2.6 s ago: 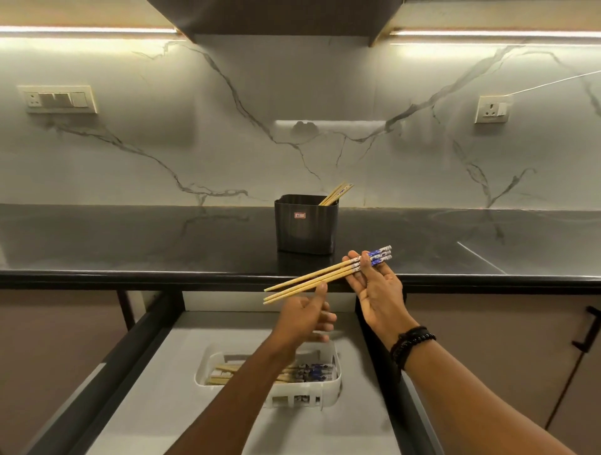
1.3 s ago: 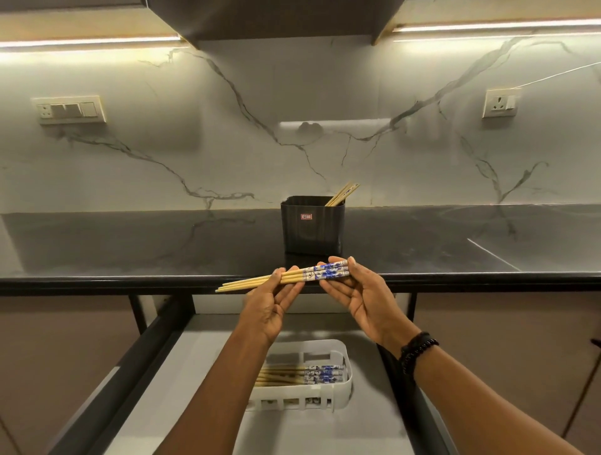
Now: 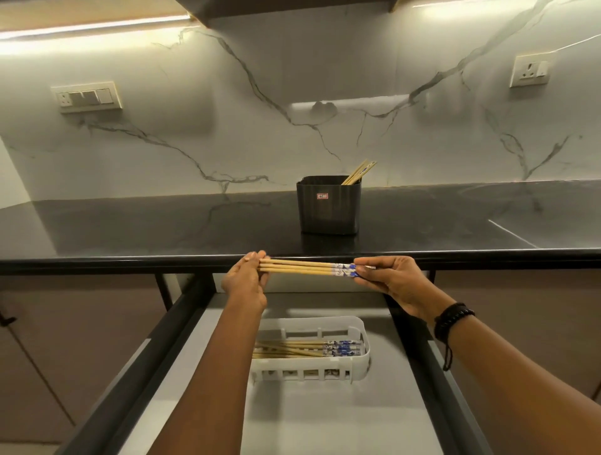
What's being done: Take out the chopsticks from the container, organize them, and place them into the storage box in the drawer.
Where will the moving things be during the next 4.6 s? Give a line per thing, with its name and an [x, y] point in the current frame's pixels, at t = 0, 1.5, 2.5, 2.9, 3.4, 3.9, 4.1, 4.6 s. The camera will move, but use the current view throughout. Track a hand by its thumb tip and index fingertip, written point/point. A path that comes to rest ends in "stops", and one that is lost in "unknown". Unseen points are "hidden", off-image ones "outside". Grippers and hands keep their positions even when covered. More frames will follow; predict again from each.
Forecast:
bunch of wooden chopsticks with blue-white ends: [310, 268] [310, 348] hidden hidden hidden hidden hidden hidden
bunch of wooden chopsticks with blue-white ends: [354, 177] [354, 177] [344, 175] [341, 173] [345, 172] [352, 176] [351, 174] [364, 147]
left hand: [260, 256]/[258, 255] [286, 258]/[285, 252] [296, 255]/[297, 243] [297, 256]/[297, 242] [297, 256]/[296, 241] [299, 258]/[297, 242] [300, 258]/[297, 242] [304, 261]/[297, 242]
right hand: [361, 272]/[354, 264] [353, 263]/[354, 257] [365, 145]/[359, 158] [345, 165]/[351, 160] [355, 162]/[359, 160] [364, 165]/[367, 159] [362, 161]/[367, 154] [378, 121]/[386, 116]

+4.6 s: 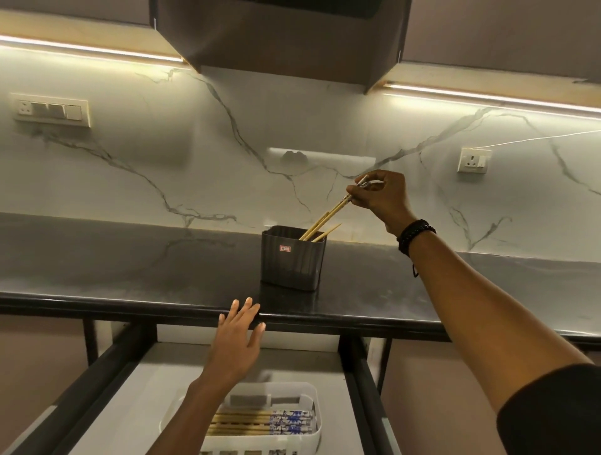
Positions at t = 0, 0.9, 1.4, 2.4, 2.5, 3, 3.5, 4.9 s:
bunch of wooden chopsticks with blue-white ends: [333, 211] [374, 198] [355, 244] [307, 310] [303, 320] [287, 342] [303, 316] [278, 315]
left hand: [262, 320]/[257, 297] [266, 316]/[262, 297] [270, 313]/[267, 297] [246, 290]/[257, 299] [277, 303]/[280, 309] [302, 326]/[307, 333] [313, 317]/[309, 333] [269, 303]/[279, 302]
right hand: [349, 190]/[356, 186] [407, 200]/[416, 199] [396, 256]/[402, 257] [355, 313]/[358, 305] [347, 316]/[350, 306] [330, 326]/[329, 307] [353, 310]/[352, 303] [347, 306]/[319, 310]

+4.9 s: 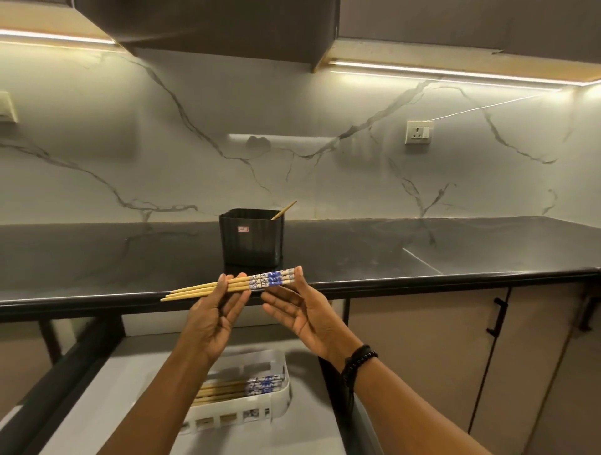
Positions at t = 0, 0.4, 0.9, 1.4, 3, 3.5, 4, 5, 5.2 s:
bunch of wooden chopsticks with blue-white ends: [231, 285] [224, 287] [229, 286] [222, 289] [214, 368] [218, 381] [222, 392] hidden hidden
right hand: [296, 271]/[273, 279] [292, 275]/[281, 273] [299, 272]/[282, 272] [284, 288]/[280, 280] [264, 354]/[262, 353] [257, 369]/[257, 362] [260, 369]/[258, 355] [270, 217]/[275, 212] [274, 221]/[275, 212]

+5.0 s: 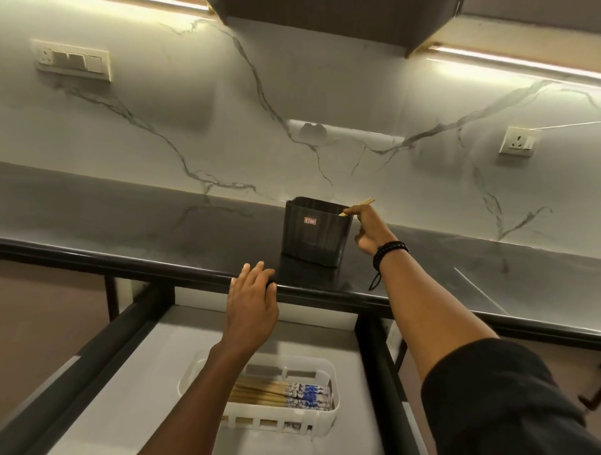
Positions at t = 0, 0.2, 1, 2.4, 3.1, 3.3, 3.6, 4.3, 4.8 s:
bunch of wooden chopsticks with blue-white ends: [349, 211] [345, 209] [344, 205] [301, 280] [307, 377] [311, 391] [314, 349] [314, 295] [298, 288]
left hand: [270, 281]/[272, 266] [272, 281]/[274, 269] [271, 285]/[275, 271] [290, 271]/[305, 276] [330, 340]/[334, 364] [333, 350]/[337, 381] [334, 329]/[330, 346] [309, 287]/[319, 291] [291, 281]/[301, 283]
right hand: [343, 213]/[347, 208] [346, 218]/[350, 209] [340, 198]/[348, 196] [343, 297]/[338, 290] [347, 297]/[327, 301] [339, 308]/[323, 305] [353, 296]/[344, 288] [368, 291]/[359, 281] [377, 283]/[349, 273]

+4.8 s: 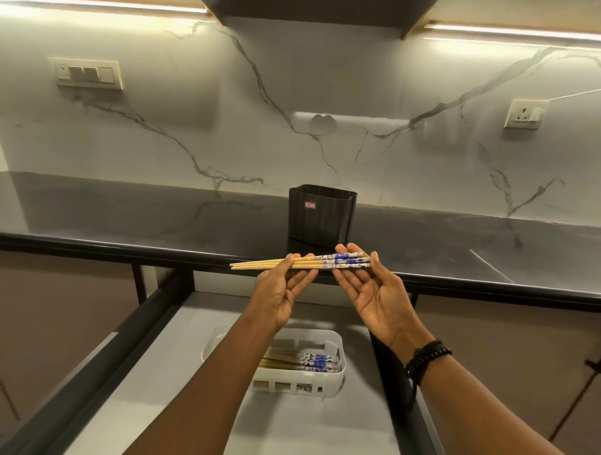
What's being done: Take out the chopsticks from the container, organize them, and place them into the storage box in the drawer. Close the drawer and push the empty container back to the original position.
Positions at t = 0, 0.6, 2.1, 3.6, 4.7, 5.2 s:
bunch of wooden chopsticks with blue-white ends: [300, 263] [289, 267] [286, 269] [283, 360] hidden hidden
kitchen drawer with black handle: [265, 380] [265, 380] [265, 380] [265, 380] [246, 420] [272, 308]
left hand: [294, 257]/[304, 259] [289, 262]/[298, 261] [290, 264]/[299, 263] [277, 289]/[279, 294] [254, 447]/[289, 324] [290, 296]/[294, 241]
right hand: [372, 255]/[348, 248] [359, 264]/[347, 259] [339, 285]/[335, 277] [314, 343]/[312, 336] [310, 443]/[291, 364] [313, 295]/[317, 250]

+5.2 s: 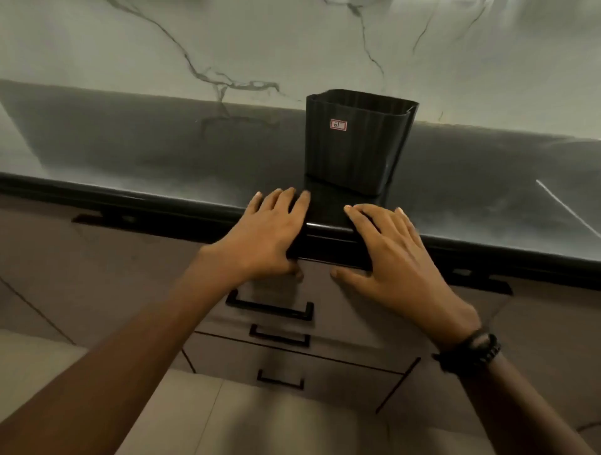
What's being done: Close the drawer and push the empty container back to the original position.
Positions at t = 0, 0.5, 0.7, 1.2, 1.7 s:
black plastic container: [358, 143] [358, 143] [358, 143] [354, 140] [370, 76]
kitchen drawer with black handle: [277, 280] [281, 264] [281, 264] [281, 264] hidden
left hand: [302, 266]/[311, 185] [286, 262]/[296, 206] [296, 259]/[307, 201] [304, 73]/[309, 91] [332, 33]/[341, 54]
right hand: [335, 269]/[346, 202] [369, 252]/[357, 207] [357, 263]/[351, 214] [397, 105]/[417, 125] [401, 40]/[410, 47]

